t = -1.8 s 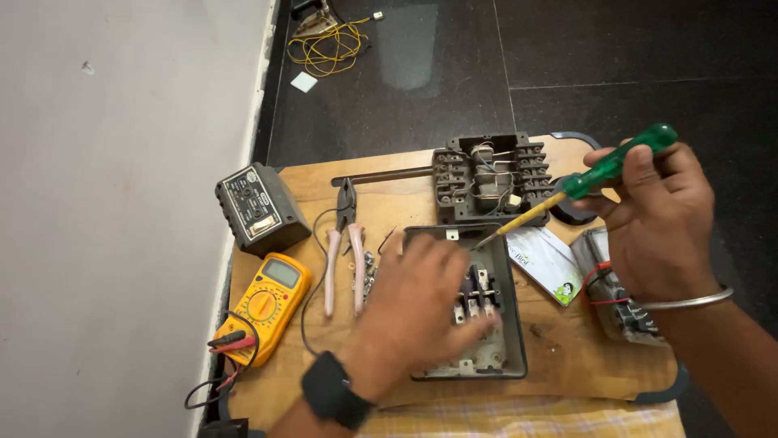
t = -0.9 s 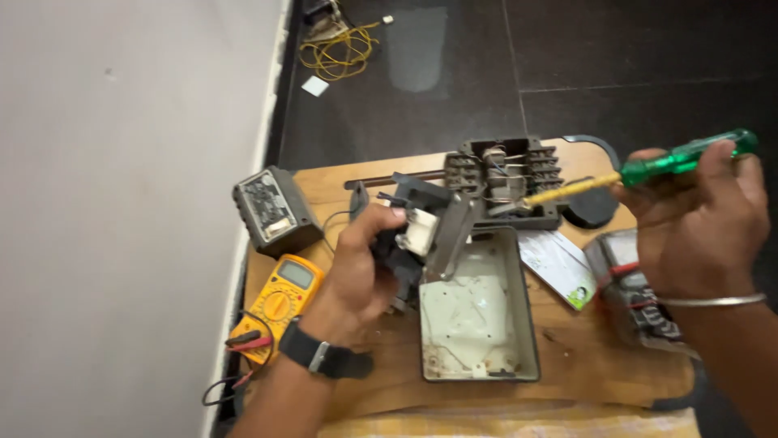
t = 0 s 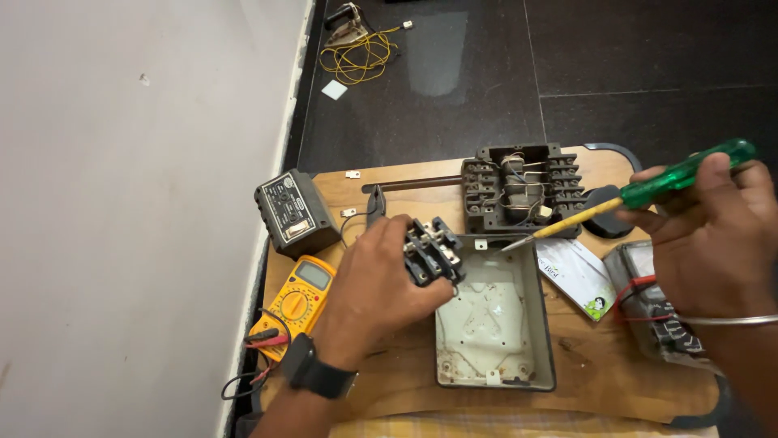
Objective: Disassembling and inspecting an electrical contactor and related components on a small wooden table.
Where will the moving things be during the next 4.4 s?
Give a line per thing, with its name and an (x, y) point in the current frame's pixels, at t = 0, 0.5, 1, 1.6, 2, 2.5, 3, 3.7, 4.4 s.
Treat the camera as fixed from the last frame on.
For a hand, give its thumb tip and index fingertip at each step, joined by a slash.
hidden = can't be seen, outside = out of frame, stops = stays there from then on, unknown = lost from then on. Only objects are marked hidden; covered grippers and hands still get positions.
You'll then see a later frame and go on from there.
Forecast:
green-handled screwdriver: (632, 197) (620, 200) (612, 207) (607, 206) (607, 205) (606, 204) (600, 203) (599, 207) (595, 207)
small contactor block with metal terminals: (430, 253) (398, 193) (431, 205) (427, 211) stops
left hand: (445, 281)/(410, 229) (412, 218)/(380, 161) (433, 229)/(426, 178) (412, 176)/(414, 178) (419, 184)/(414, 183) (412, 184)/(409, 184) (414, 183)/(407, 184) (404, 183)/(402, 184) (409, 185)/(412, 187)
right hand: (723, 151)/(697, 161) (702, 156)/(693, 159) (694, 161)/(678, 163) (684, 163)/(675, 163) (684, 159)/(672, 163) (681, 158)/(672, 163) (678, 156)/(663, 163) (675, 159)/(658, 169) (669, 159)/(654, 170)

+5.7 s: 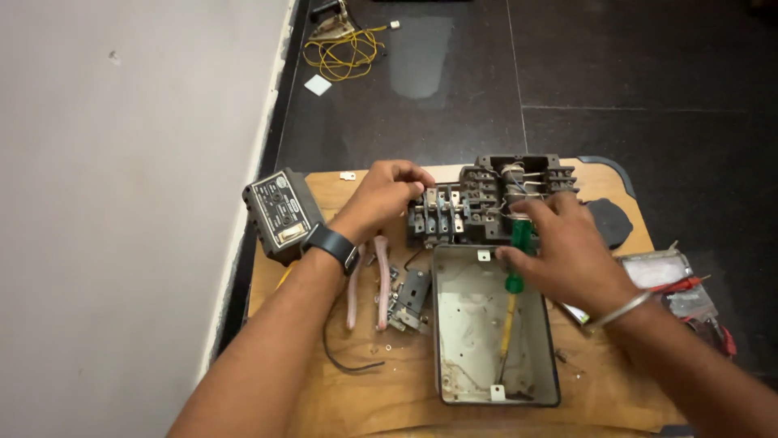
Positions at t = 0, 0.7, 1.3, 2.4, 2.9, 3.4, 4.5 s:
small metal contact plate: (429, 195) (431, 197) (433, 198) (428, 179) (427, 172) (425, 194) (435, 199)
left hand: (421, 186)/(430, 187) (425, 212)/(426, 191) (425, 210)/(425, 189) (424, 176)/(426, 157) (428, 158)/(424, 157) (409, 201)/(423, 191) (418, 184)/(416, 193)
right hand: (503, 254)/(514, 212) (433, 190)/(431, 189) (436, 178)/(438, 176) (438, 183)/(437, 178) (439, 171)/(438, 174) (428, 180)/(429, 182) (519, 249)/(524, 227)

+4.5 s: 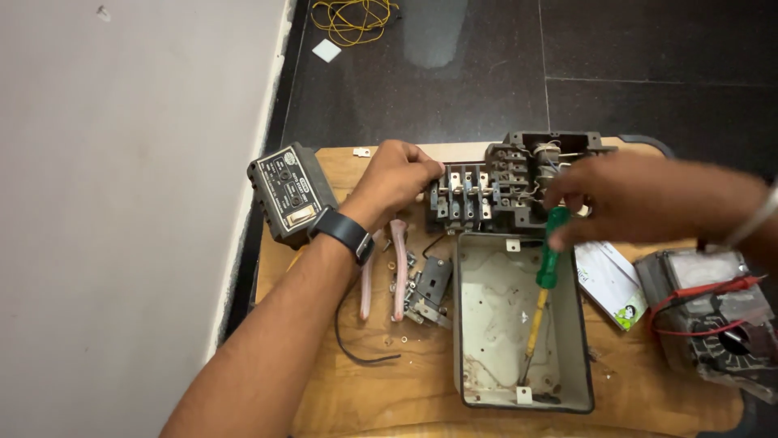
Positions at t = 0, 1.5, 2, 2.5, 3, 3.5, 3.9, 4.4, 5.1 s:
green-handled screwdriver: (543, 290) (526, 135) (528, 144) (541, 139) (539, 143) (578, 258) (551, 292) (558, 297) (558, 297)
small metal contact plate: (361, 152) (361, 152) (361, 152) (361, 152) (361, 152) (361, 152) (374, 152) (511, 162) (475, 164)
left hand: (439, 166)/(436, 175) (432, 172)/(444, 173) (441, 165)/(445, 171) (441, 164)/(443, 170) (398, 118)/(407, 114) (353, 142)/(357, 140) (364, 154)/(365, 143) (495, 173)/(497, 162) (468, 164)/(474, 149)
right hand: (551, 241)/(556, 215) (533, 115)/(563, 79) (535, 114)/(567, 88) (549, 122)/(578, 89) (547, 120)/(576, 93) (575, 210)/(589, 192) (539, 255)/(551, 220) (520, 159)/(506, 168) (482, 172)/(476, 169)

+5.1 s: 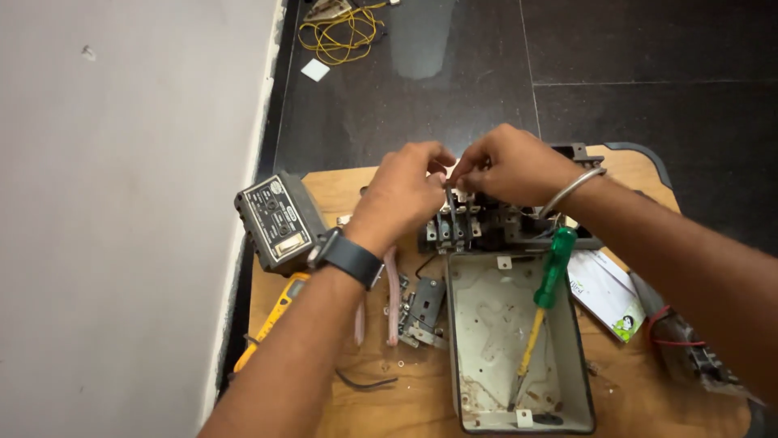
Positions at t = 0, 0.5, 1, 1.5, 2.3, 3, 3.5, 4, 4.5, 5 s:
small metal contact plate: (449, 176) (456, 192) stops
small metal contact plate: (344, 220) (344, 220) (344, 220) hidden hidden (385, 169) (498, 255) (508, 216) (420, 169) (325, 142)
left hand: (445, 175)/(451, 160) (439, 172)/(445, 162) (440, 176)/(444, 167) (413, 163)/(422, 151) (328, 201)/(333, 197) (383, 169)/(384, 160) (480, 253)/(492, 235) (500, 227)/(499, 217) (418, 169)/(428, 184) (330, 142)/(333, 152)
right hand: (461, 181)/(456, 179) (469, 177)/(461, 180) (464, 165)/(469, 165) (540, 267)/(549, 234) (533, 266)/(541, 251) (533, 262)/(539, 239) (522, 260)/(512, 249) (517, 223)/(511, 231) (589, 157)/(580, 160) (604, 130)/(612, 150)

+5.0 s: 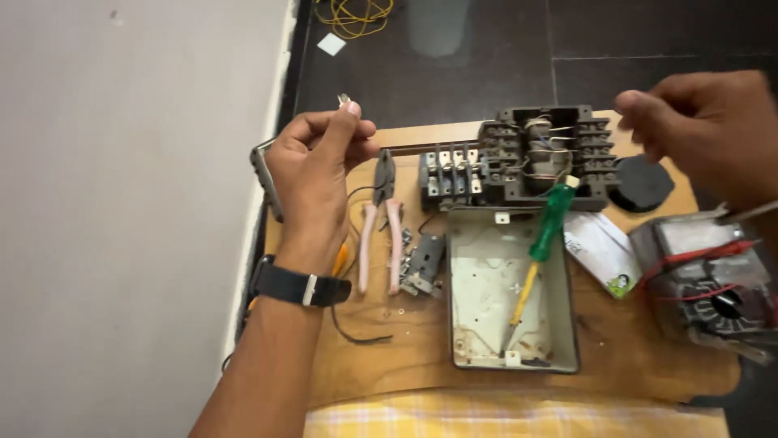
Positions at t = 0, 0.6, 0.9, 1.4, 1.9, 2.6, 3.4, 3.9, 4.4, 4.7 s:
green-handled screwdriver: (536, 263) (536, 263) (536, 263) (556, 260) (615, 282) (607, 286) (593, 300) (599, 310) (597, 314) (601, 318)
small metal contact plate: (345, 101) (373, 111) (360, 98) (409, 142) (495, 209) (526, 208) (522, 203) (533, 202) stops
left hand: (350, 106)/(353, 117) (385, 120)/(379, 123) (366, 108)/(372, 114) (413, 149)/(409, 159) (502, 222)/(497, 228) (525, 223)/(523, 223) (519, 212)/(528, 207) (529, 210)/(539, 204) (530, 213)/(537, 209) (535, 216)/(543, 211)
right hand: (624, 99)/(632, 120) (669, 154)/(668, 159) (605, 157)/(617, 152) (544, 280)/(524, 271) (562, 244)/(533, 227) (555, 234)/(523, 220) (550, 222)/(522, 230) (556, 217)/(537, 239) (558, 222)/(530, 234) (560, 225)/(534, 236)

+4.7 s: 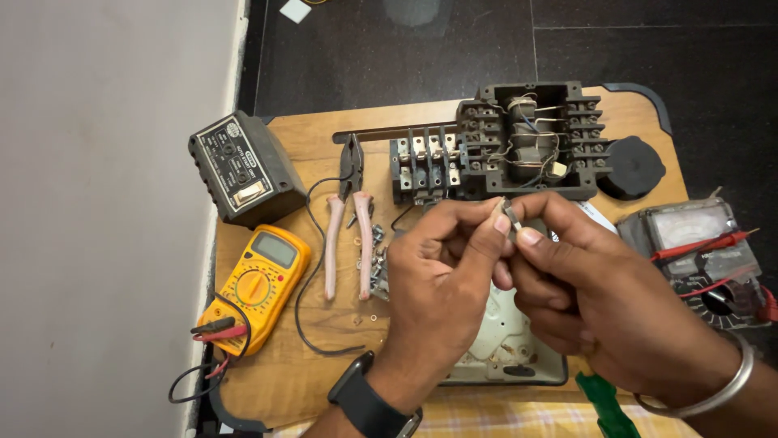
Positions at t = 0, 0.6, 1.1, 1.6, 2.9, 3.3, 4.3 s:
green-handled screwdriver: (571, 343) (569, 352) (567, 354) (627, 335) (548, 357) (539, 357) (534, 357)
small metal contact plate: (502, 206) (508, 206) (513, 216) (491, 196) (477, 194) (472, 191) (479, 194)
left hand: (502, 222)/(510, 215) (507, 224)/(513, 217) (513, 233)/(519, 222) (486, 207)/(498, 199) (471, 207)/(481, 192) (465, 207)/(479, 191) (475, 212)/(488, 192)
right hand: (529, 229)/(502, 241) (527, 226)/(495, 239) (530, 221)/(516, 244) (584, 218)/(542, 206) (490, 254)/(483, 208) (490, 254)/(484, 212) (495, 245)/(492, 204)

